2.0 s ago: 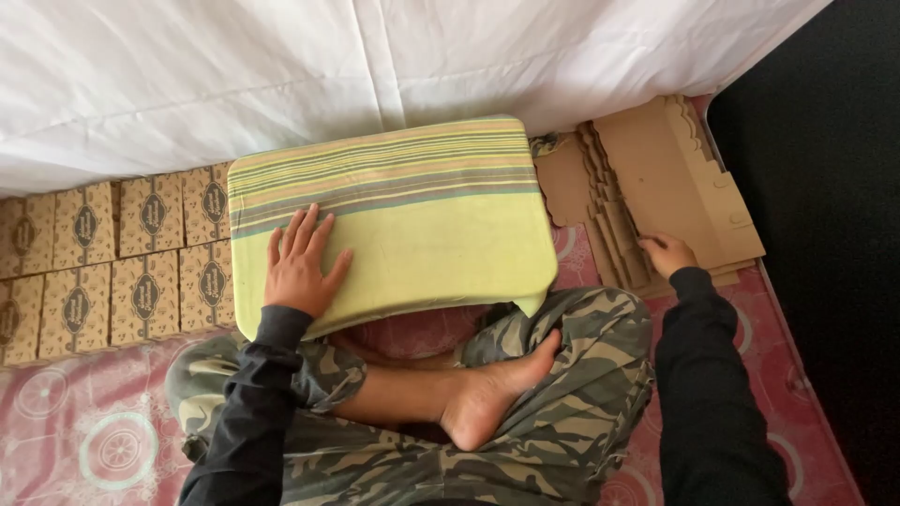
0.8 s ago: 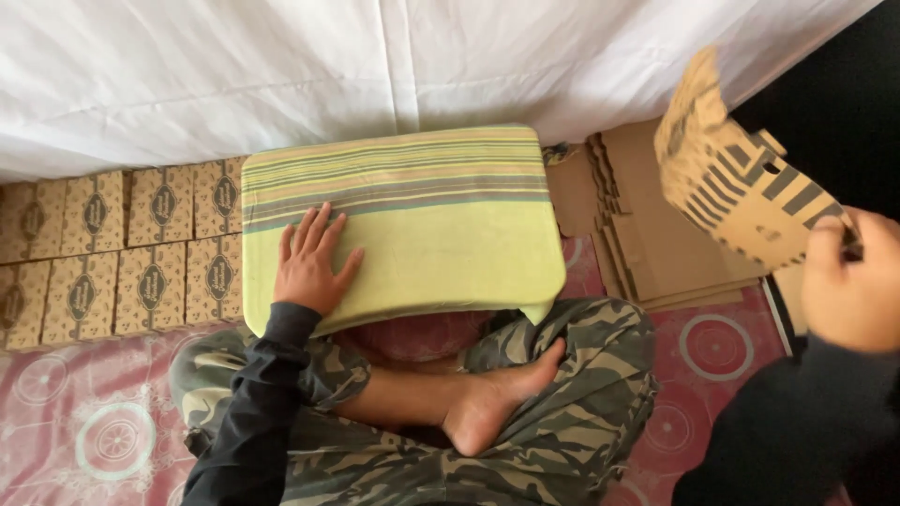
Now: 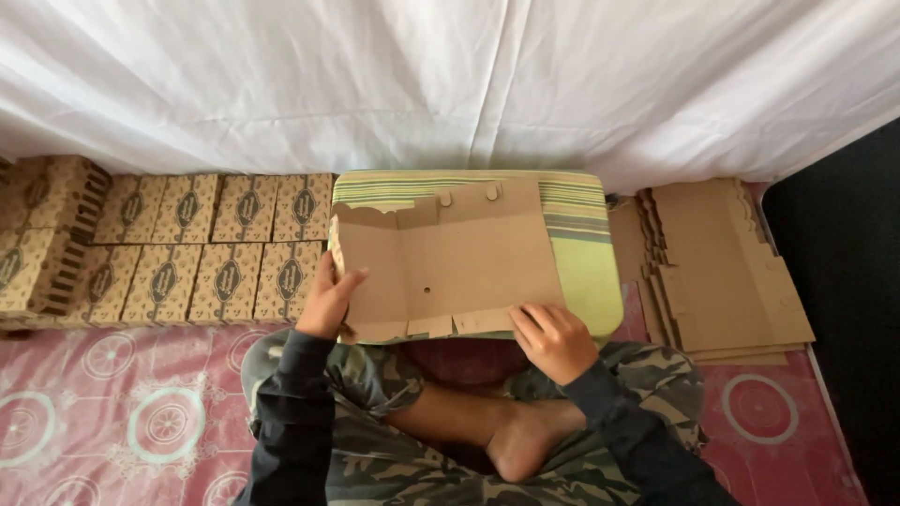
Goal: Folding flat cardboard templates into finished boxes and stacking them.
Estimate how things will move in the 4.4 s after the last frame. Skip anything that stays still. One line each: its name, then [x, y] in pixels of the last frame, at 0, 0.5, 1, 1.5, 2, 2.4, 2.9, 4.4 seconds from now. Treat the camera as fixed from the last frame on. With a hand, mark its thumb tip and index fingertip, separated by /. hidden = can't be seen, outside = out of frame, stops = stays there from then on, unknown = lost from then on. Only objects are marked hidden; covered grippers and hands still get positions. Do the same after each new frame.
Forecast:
brown cardboard box template: [443, 260] [467, 255] [468, 255] [470, 254] [458, 251] [461, 257] [463, 256] [418, 252]
left hand: [388, 270]/[339, 245] [370, 239]/[355, 229] [359, 257]/[343, 247] [354, 295]/[335, 256] [426, 283]/[401, 241] [446, 287]/[420, 235] [446, 287]/[420, 234] [377, 246]/[351, 207]
right hand: [516, 319]/[510, 308] [532, 333]/[529, 310] [564, 281]/[587, 262] [580, 267]/[599, 233] [549, 250]/[545, 232] [515, 266]/[528, 230] [504, 217]/[525, 186] [402, 329]/[403, 310]

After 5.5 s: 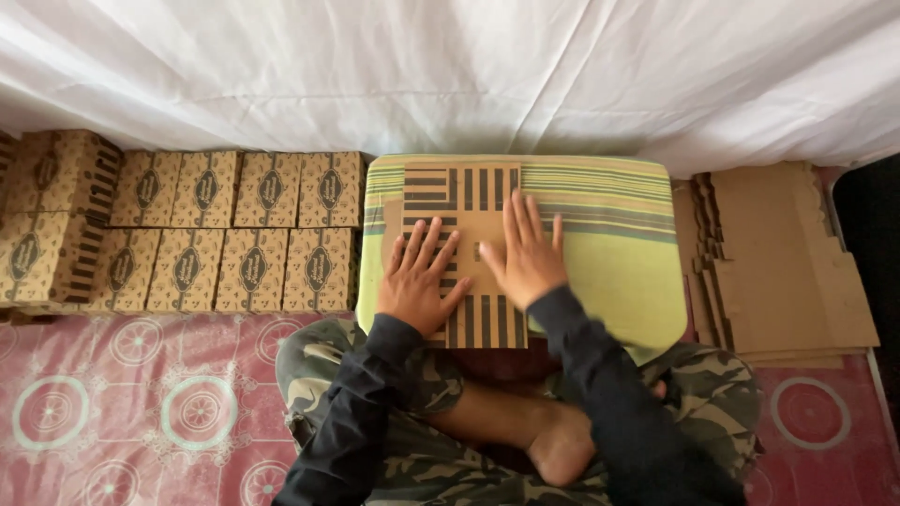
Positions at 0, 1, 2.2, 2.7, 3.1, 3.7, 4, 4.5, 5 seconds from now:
brown cardboard box template: [461, 253] [458, 264] [520, 248] [515, 250] [519, 254] [531, 253] [553, 259] [544, 251] [544, 253]
left hand: [471, 281]/[457, 231] [365, 278]/[358, 265] [459, 312]/[421, 271] [461, 231]/[414, 190] [460, 291]/[420, 248] [459, 279]/[448, 247] [557, 304]/[530, 246] [526, 221]/[488, 184] [527, 234]/[482, 200]
right hand: [485, 241]/[508, 201] [476, 346]/[479, 326] [573, 259]/[588, 226] [568, 262]/[582, 227] [569, 263]/[583, 229] [572, 258]/[584, 232] [587, 247]/[585, 238] [573, 262]/[583, 234] [570, 261]/[582, 231]

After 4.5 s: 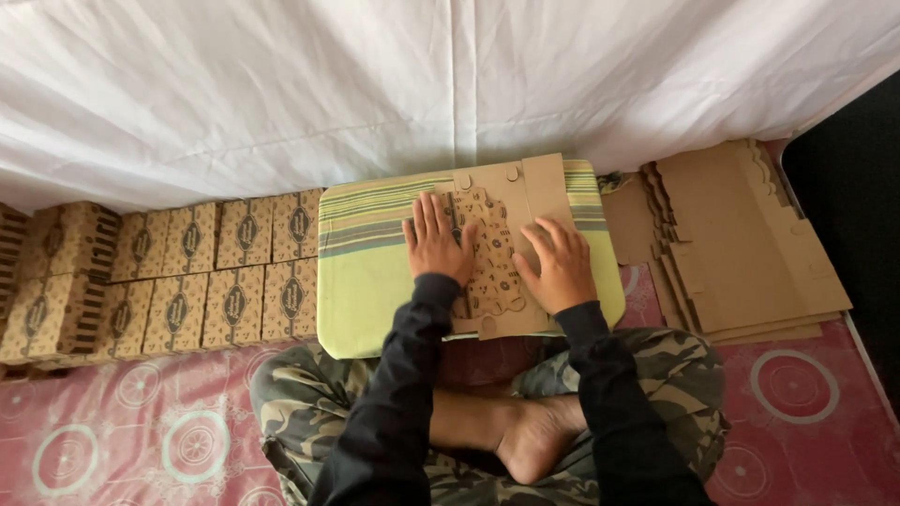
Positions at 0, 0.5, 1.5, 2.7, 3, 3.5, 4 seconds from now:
brown cardboard box template: [492, 250] [492, 252] [494, 255] [498, 254] [444, 248] [445, 246] [453, 242]
left hand: [473, 225]/[434, 196] [474, 236]/[431, 211] [473, 325]/[426, 291] [432, 301]/[429, 284] [398, 299]/[395, 292] [439, 348]/[411, 342] [515, 341]/[512, 308]
right hand: [517, 257]/[524, 229] [515, 256]/[523, 226] [518, 257]/[527, 230] [582, 233]/[570, 230] [542, 315]/[543, 276] [548, 296]/[557, 283] [536, 292]/[567, 244]

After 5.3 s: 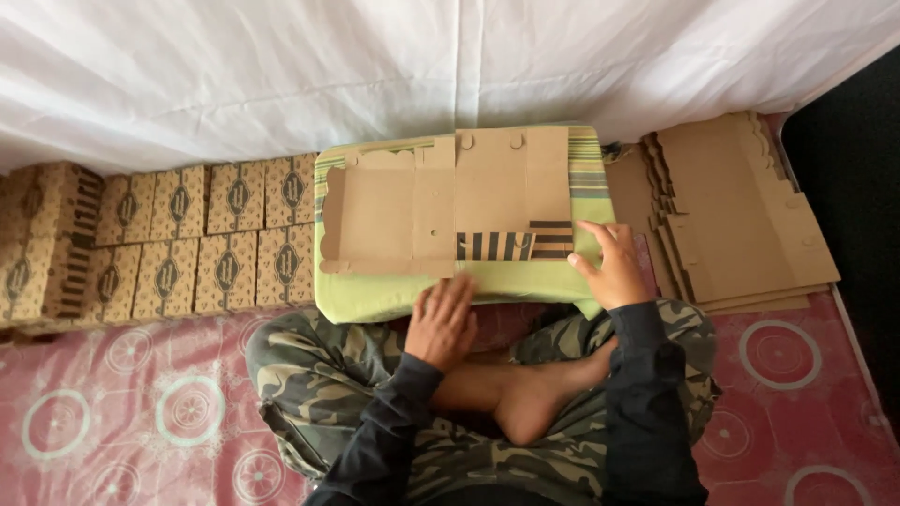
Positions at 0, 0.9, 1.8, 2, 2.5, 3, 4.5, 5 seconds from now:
brown cardboard box template: [450, 204] [451, 204] [455, 196] [453, 197] [435, 248] [402, 257] [480, 220] [475, 209]
left hand: [471, 314]/[474, 280] [430, 308]/[408, 271] [395, 269]/[356, 236] [395, 281]/[353, 253] [488, 364]/[455, 329] [415, 353]/[425, 337] [356, 304]/[345, 297] [391, 296]/[398, 277]
right hand: [572, 257]/[579, 223] [573, 261]/[587, 227] [573, 264]/[586, 232] [564, 265]/[583, 237] [454, 384]/[443, 388] [569, 305]/[554, 291] [517, 314]/[530, 299] [449, 296]/[440, 264]

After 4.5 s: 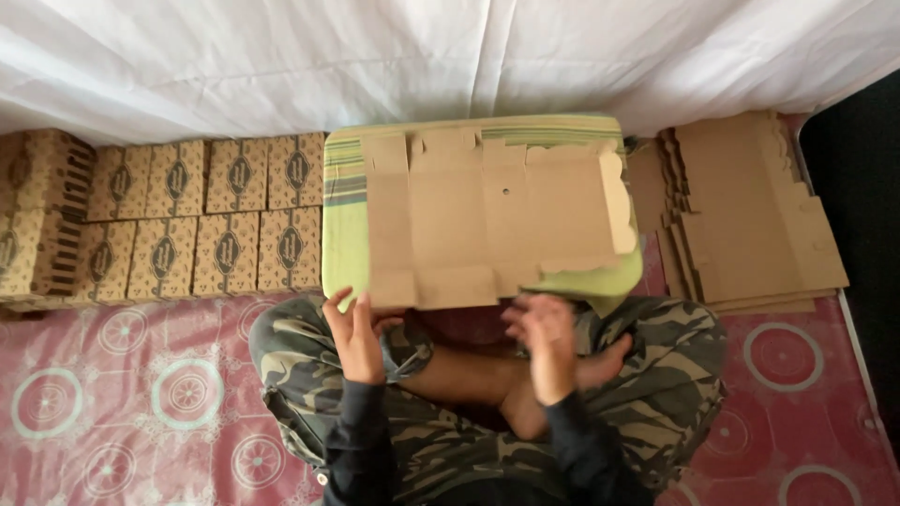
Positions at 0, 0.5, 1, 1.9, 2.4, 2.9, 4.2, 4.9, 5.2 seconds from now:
brown cardboard box template: [492, 215] [492, 205] [497, 197] [499, 204] [497, 200] [501, 200] [501, 207] [496, 214] [450, 210]
left hand: [361, 297]/[348, 289] [401, 292]/[409, 273] [427, 291]/[432, 255] [423, 298]/[404, 263] [441, 296]/[411, 265] [490, 306]/[494, 256] [504, 292]/[494, 259] [407, 286]/[384, 276] [417, 315]/[404, 325]
right hand: [526, 314]/[540, 298] [461, 293]/[454, 261] [440, 282]/[437, 257] [502, 277]/[491, 263] [498, 254]/[485, 216] [528, 257]/[535, 216] [633, 254]/[653, 225] [608, 281]/[626, 265] [571, 298]/[581, 283]

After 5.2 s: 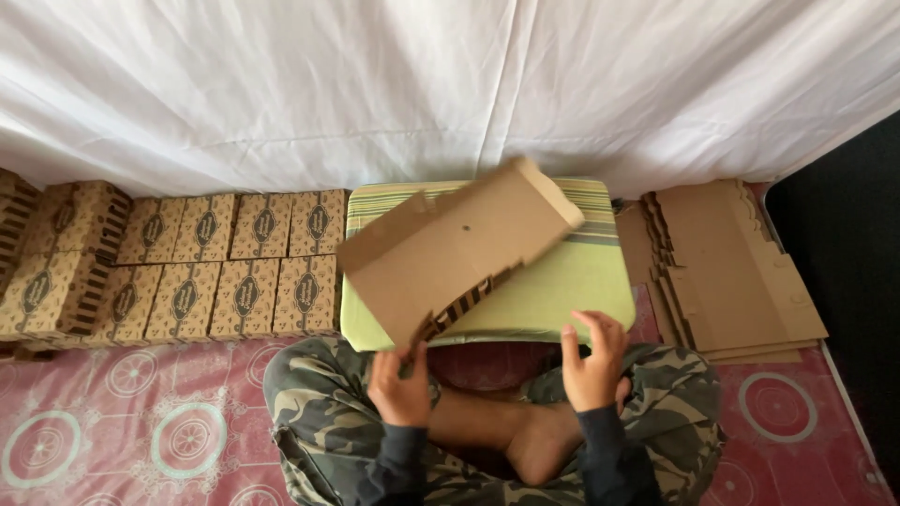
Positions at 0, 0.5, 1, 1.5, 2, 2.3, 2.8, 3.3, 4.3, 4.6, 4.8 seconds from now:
brown cardboard box template: [453, 250] [466, 262] [484, 261] [503, 260] [500, 247] stops
left hand: [422, 348]/[410, 357] [515, 393]/[523, 372] [462, 368]/[447, 363] [459, 353]/[450, 348] [453, 302]/[451, 314] [452, 302]/[450, 311] [425, 302]/[425, 296] [452, 313]/[443, 297] stops
right hand: [565, 330]/[574, 315] [547, 349]/[560, 319] [566, 353]/[586, 339] [571, 340]/[580, 331] [567, 297]/[575, 290] [532, 290]/[532, 274] [458, 317]/[455, 314] stops

